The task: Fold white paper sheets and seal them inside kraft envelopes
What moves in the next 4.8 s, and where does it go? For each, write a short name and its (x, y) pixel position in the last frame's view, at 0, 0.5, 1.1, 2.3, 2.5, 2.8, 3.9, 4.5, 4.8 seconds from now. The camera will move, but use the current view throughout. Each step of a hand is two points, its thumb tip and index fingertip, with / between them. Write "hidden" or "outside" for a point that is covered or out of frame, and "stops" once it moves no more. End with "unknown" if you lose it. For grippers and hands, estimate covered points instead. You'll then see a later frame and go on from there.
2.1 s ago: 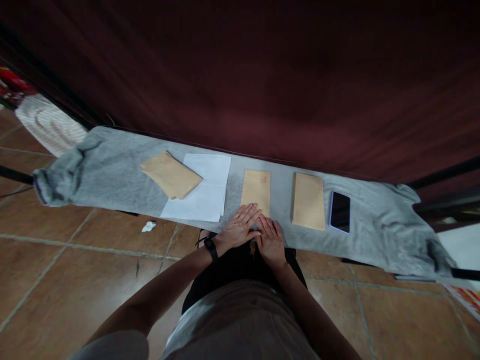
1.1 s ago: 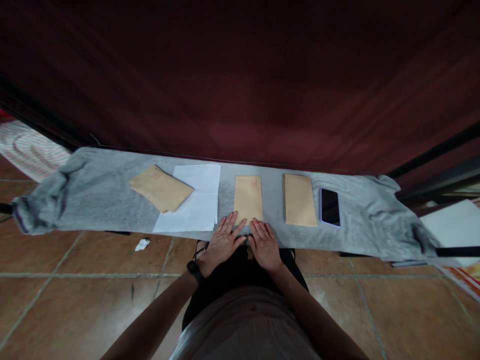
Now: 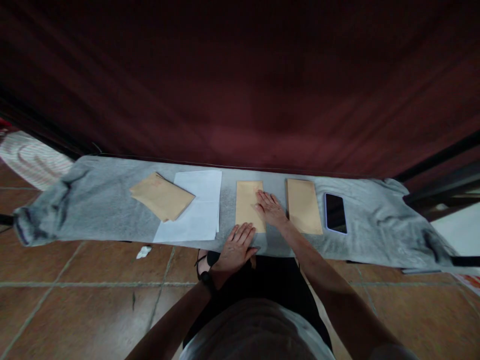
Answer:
kraft envelope with red stamp box: (250, 206) (250, 206) (250, 206) (250, 206) (250, 206) (250, 206) (250, 206) (250, 207) (257, 199)
left hand: (257, 249)/(256, 230) (258, 249)/(259, 230) (258, 249)/(259, 231) (258, 250)/(259, 232) (259, 251)/(260, 232) (258, 250)/(259, 232) (249, 247)/(246, 229) (242, 227)/(234, 212) (257, 220)/(252, 206)
right hand: (258, 207)/(256, 193) (258, 207)/(257, 193) (259, 230)/(255, 215) (244, 201)/(240, 192) (242, 202)/(238, 193) (242, 212)/(236, 202) (256, 249)/(258, 230) (254, 241)/(256, 228) (260, 229)/(259, 220)

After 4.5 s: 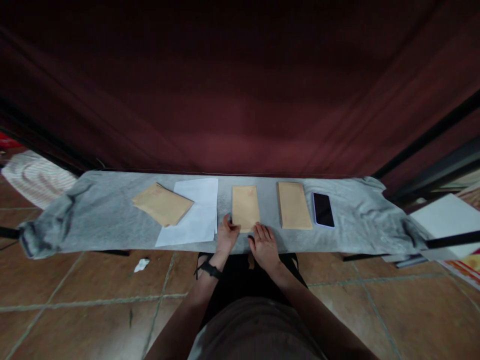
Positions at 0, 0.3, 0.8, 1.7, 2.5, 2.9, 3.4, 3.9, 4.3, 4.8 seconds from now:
kraft envelope with red stamp box: (245, 208) (250, 199) (257, 206) stops
left hand: (238, 227)/(231, 214) (251, 218)/(246, 207) (251, 225)/(244, 215) (244, 229)/(240, 218) (266, 202)/(266, 192) (266, 216)/(268, 206) (265, 240)/(269, 225) (264, 251)/(264, 232) stops
right hand: (250, 239)/(252, 228) (254, 227)/(254, 219) (253, 223)/(247, 229) (262, 241)/(260, 227) (263, 241)/(260, 228) (264, 243)/(260, 230) (268, 242)/(261, 235) (262, 235)/(260, 224) (253, 209)/(257, 199) (253, 202)/(259, 192)

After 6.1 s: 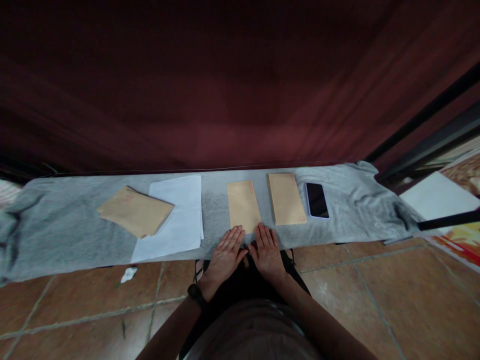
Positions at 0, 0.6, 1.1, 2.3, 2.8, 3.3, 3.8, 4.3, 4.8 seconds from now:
left hand: (245, 250)/(245, 233) (257, 226)/(255, 212) (258, 201)/(256, 190) (254, 251)/(256, 230) (248, 256)/(247, 234) (245, 254)/(243, 234) (246, 255)/(246, 234) (251, 257)/(249, 235) (250, 255)/(249, 235)
right hand: (251, 247)/(256, 229) (252, 249)/(253, 233) (252, 250)/(252, 231) (258, 247)/(256, 232) (256, 249)/(254, 233) (258, 246)/(257, 232) (246, 246)/(244, 232) (253, 242)/(252, 227) (252, 243)/(252, 227)

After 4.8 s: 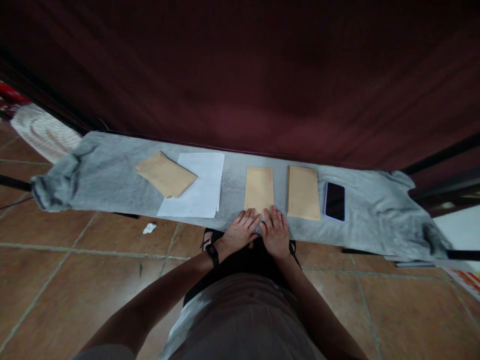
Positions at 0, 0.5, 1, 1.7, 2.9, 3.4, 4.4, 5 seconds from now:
left hand: (258, 235)/(260, 217) (264, 223)/(265, 208) (264, 213)/(268, 201) (248, 215)/(258, 210) (251, 210)/(245, 208) (248, 210)/(244, 206) (263, 229)/(266, 215) (265, 234)/(269, 217)
right hand: (262, 225)/(265, 211) (263, 224)/(267, 210) (262, 224)/(267, 210) (264, 219)/(267, 209) (271, 214)/(268, 210) (268, 213)/(269, 213) (263, 200)/(263, 191) (265, 183)/(268, 175)

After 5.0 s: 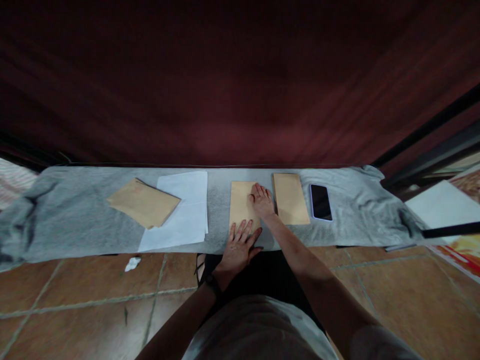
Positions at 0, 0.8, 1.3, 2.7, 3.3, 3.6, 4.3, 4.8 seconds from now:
left hand: (259, 248)/(261, 230) (254, 254)/(256, 240) (242, 253)/(245, 237) (238, 239)/(242, 232) (231, 229)/(228, 221) (238, 226)/(238, 225) (258, 215)/(257, 202) (261, 211)/(262, 199)
right hand: (251, 196)/(253, 186) (255, 244)/(251, 230) (258, 249)/(253, 234) (258, 231)/(260, 229) (256, 231)/(260, 230) (258, 228)/(260, 228) (251, 239)/(251, 243) (251, 237)/(250, 242)

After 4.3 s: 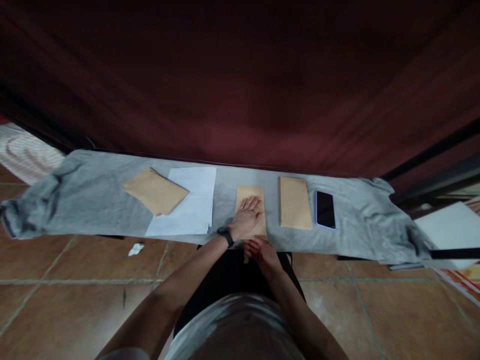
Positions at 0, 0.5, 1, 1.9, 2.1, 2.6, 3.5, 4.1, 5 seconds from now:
kraft envelope with red stamp box: (251, 211) (251, 210) (250, 210) (251, 206) (251, 206) (252, 205) (300, 202) stops
left hand: (262, 214)/(263, 202) (265, 211)/(267, 200) (264, 234)/(267, 222) (235, 235)/(249, 225) (231, 232)/(240, 216) (243, 224)/(239, 221) (246, 227)/(245, 225) (247, 229)/(245, 228) (246, 230)/(246, 229)
right hand: (253, 236)/(252, 240) (253, 234)/(251, 239) (254, 235)/(250, 239) (260, 232)/(261, 234) (260, 232)/(263, 234) (263, 229)/(264, 231) (301, 222)/(303, 227) (298, 221)/(295, 226) (299, 224)/(294, 228)

